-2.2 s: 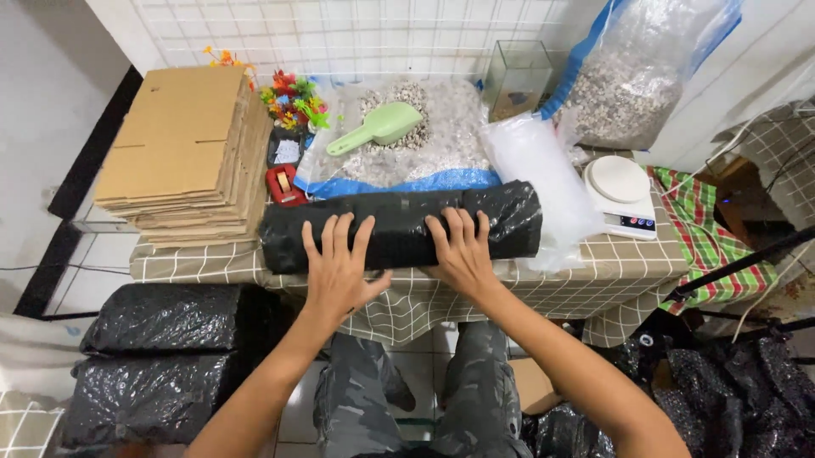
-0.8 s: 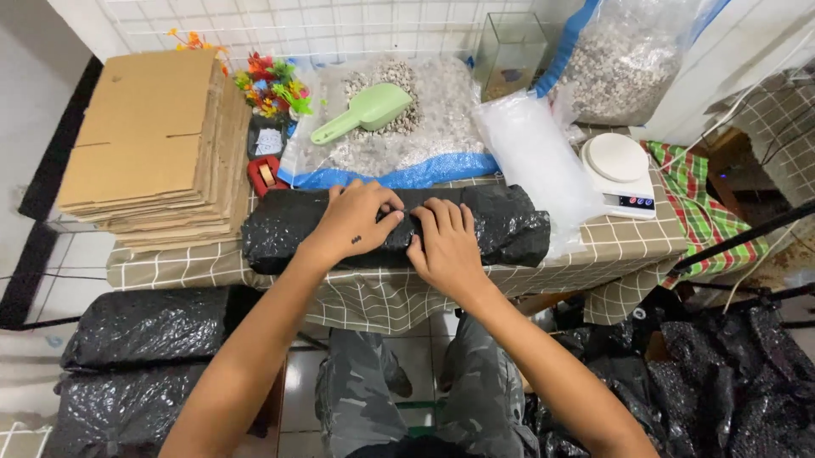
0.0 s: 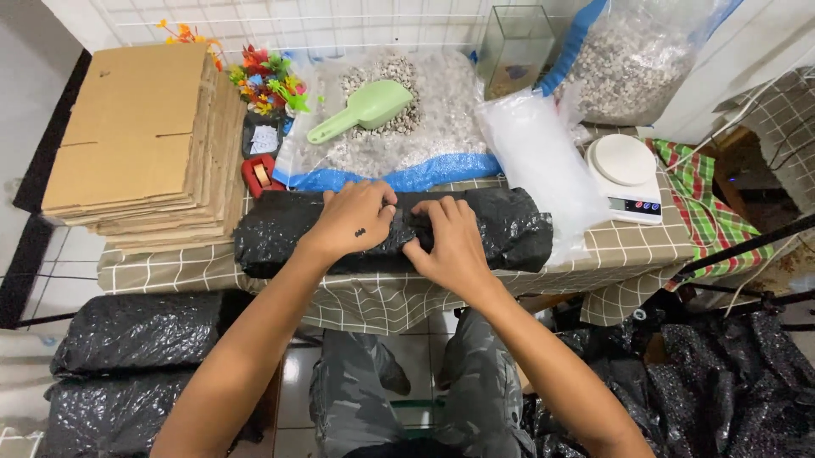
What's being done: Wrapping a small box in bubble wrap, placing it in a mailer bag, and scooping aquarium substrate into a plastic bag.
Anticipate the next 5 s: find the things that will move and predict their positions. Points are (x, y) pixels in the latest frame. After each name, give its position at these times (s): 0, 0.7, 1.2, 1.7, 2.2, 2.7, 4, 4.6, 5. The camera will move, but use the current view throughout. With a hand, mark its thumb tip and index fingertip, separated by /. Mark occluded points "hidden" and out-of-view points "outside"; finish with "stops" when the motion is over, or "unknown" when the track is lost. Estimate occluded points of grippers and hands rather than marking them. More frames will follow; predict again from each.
black bubble-wrapped box: (395, 232) (398, 229) (394, 233) (393, 235) (393, 239) (391, 238) (458, 197) (415, 245) (408, 239)
left hand: (388, 209)/(391, 208) (376, 182)/(389, 184) (396, 240)/(394, 203) (392, 238)/(386, 203) (378, 223)/(378, 180) (435, 244)/(424, 199) (455, 230)/(433, 179) (424, 247)/(378, 192) (416, 169)/(364, 142)
right hand: (416, 239)/(416, 213) (398, 242)/(398, 219) (395, 247)/(397, 217) (396, 250)/(394, 215) (424, 227)/(425, 188) (449, 258)/(467, 227) (474, 204)/(502, 192) (425, 174)/(430, 172) (440, 131)/(423, 150)

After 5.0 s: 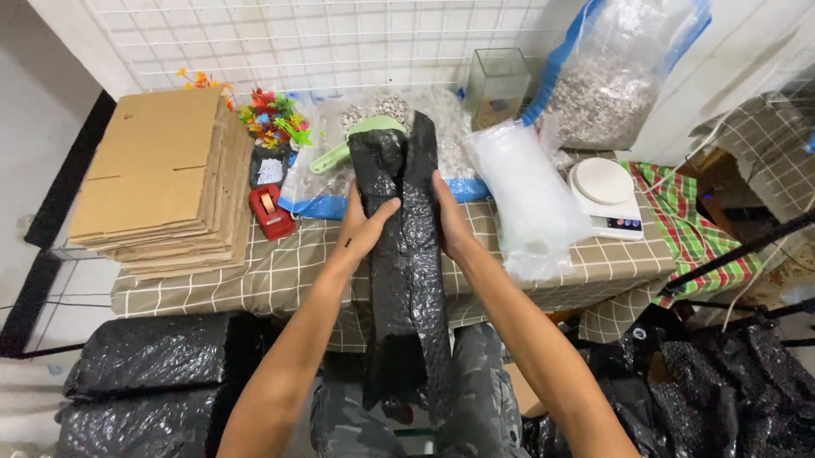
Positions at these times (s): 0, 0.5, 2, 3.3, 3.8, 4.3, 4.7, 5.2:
left hand: (409, 189)/(362, 167) (400, 189)/(353, 173) (382, 186)/(373, 180) (389, 174)/(352, 150) (436, 261)/(440, 220) (431, 212)/(395, 190) (399, 170)/(382, 183) (393, 176)/(388, 184)
right hand: (430, 155)/(416, 173) (387, 147)/(396, 143) (414, 189)/(419, 188) (410, 169)/(421, 156) (451, 184)/(475, 173) (463, 189)/(459, 201) (448, 168)/(435, 173) (444, 186)/(436, 173)

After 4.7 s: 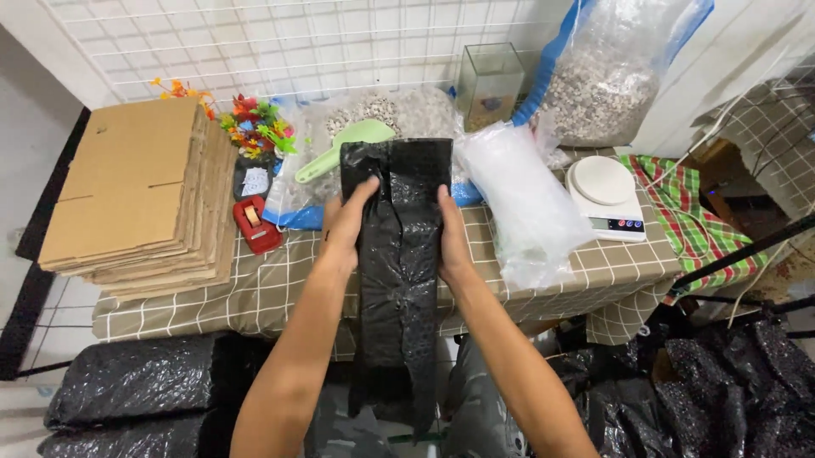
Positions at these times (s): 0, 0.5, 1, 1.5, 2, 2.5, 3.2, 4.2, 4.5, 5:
black bubble-wrapped box: (397, 270) (393, 281) (393, 278) (394, 277) (395, 288) (390, 295) (379, 311) (377, 318) stops
left hand: (382, 181)/(367, 193) (376, 187)/(372, 195) (372, 180)/(362, 178) (379, 209)/(370, 193) (376, 202)/(374, 199) (359, 215)/(374, 224) (396, 221)/(394, 224) (386, 251)/(398, 217) (384, 250)/(395, 223) (382, 248)/(394, 224)
right hand: (434, 178)/(422, 180) (431, 195)/(423, 180) (403, 215)/(409, 193) (402, 198)/(410, 187) (415, 194)/(418, 189) (461, 201)/(434, 219) (407, 239)/(421, 227) (400, 257)/(402, 224) (408, 242)/(401, 226) (409, 242)/(401, 223)

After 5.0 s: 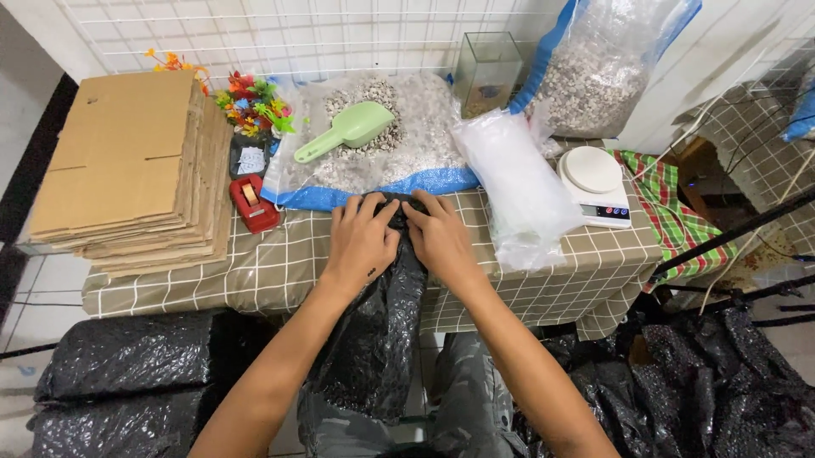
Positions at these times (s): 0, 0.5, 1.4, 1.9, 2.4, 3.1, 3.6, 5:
left hand: (385, 227)/(396, 205) (289, 203)/(290, 184) (264, 189)/(254, 198) (266, 205)/(266, 211) (274, 221)/(274, 227) (352, 203)/(354, 198) (397, 210)/(404, 214) (397, 211)/(398, 220)

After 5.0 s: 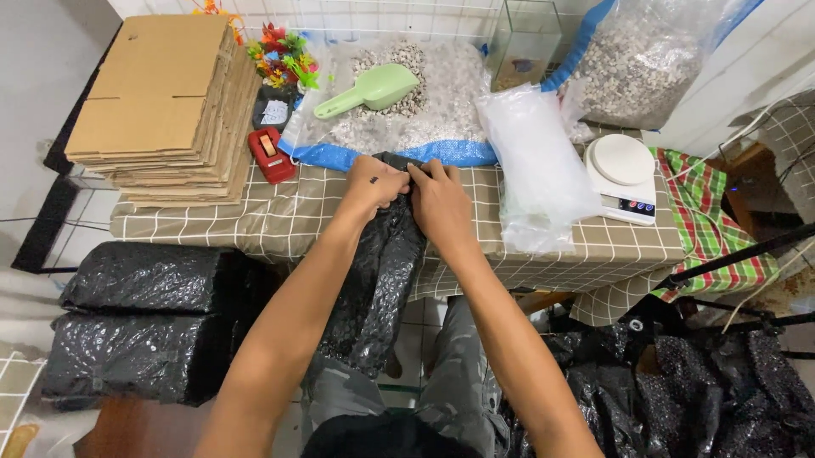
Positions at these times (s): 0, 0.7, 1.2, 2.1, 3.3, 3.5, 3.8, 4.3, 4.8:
black bubble-wrapped box: (378, 262) (380, 266) (379, 266) (374, 267) (371, 224) (370, 224) (364, 230) (388, 238) (405, 237)
left hand: (404, 177)/(403, 187) (400, 175)/(395, 178) (398, 183)/(385, 177) (378, 186)/(375, 180) (331, 302)/(306, 282) (346, 279)/(340, 275) (370, 253)/(342, 261) (380, 249)/(370, 239) (398, 191)/(372, 199)
right hand: (417, 190)/(410, 172) (418, 188)/(410, 172) (417, 188)/(409, 172) (411, 173)/(416, 170) (428, 179)/(478, 185) (442, 173)/(449, 158) (452, 190)/(442, 185) (445, 203)/(426, 225) (429, 181)/(422, 187)

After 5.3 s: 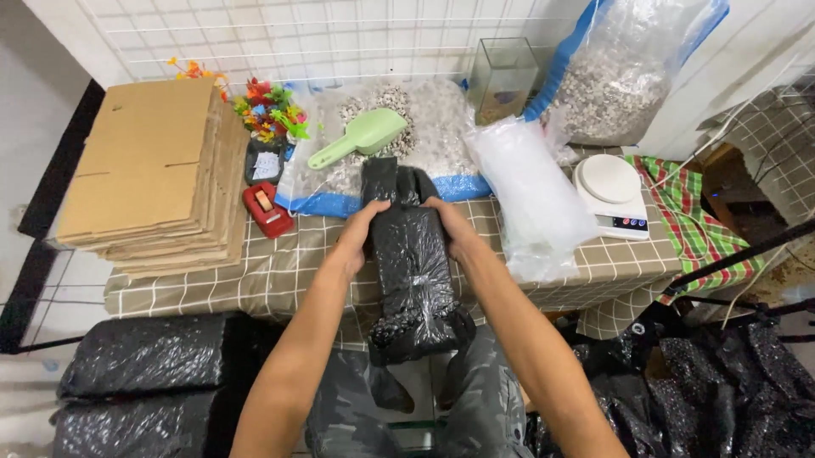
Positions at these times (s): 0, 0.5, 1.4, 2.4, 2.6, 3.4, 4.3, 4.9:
black bubble-wrapped box: (411, 263) (413, 257) (412, 231) (410, 251) (409, 257) stops
left hand: (398, 199)/(386, 208) (395, 201)/(387, 192) (392, 171)/(389, 159) (383, 168)/(372, 192) (380, 177)/(364, 199) (408, 203)/(407, 178) (400, 191)/(405, 199) (395, 215)/(409, 198)
right hand: (414, 205)/(417, 217) (423, 193)/(430, 190) (409, 165)/(416, 146) (435, 151)/(436, 187) (406, 204)/(426, 196) (423, 198)/(414, 188) (406, 237)/(417, 198) (408, 237)/(420, 201)

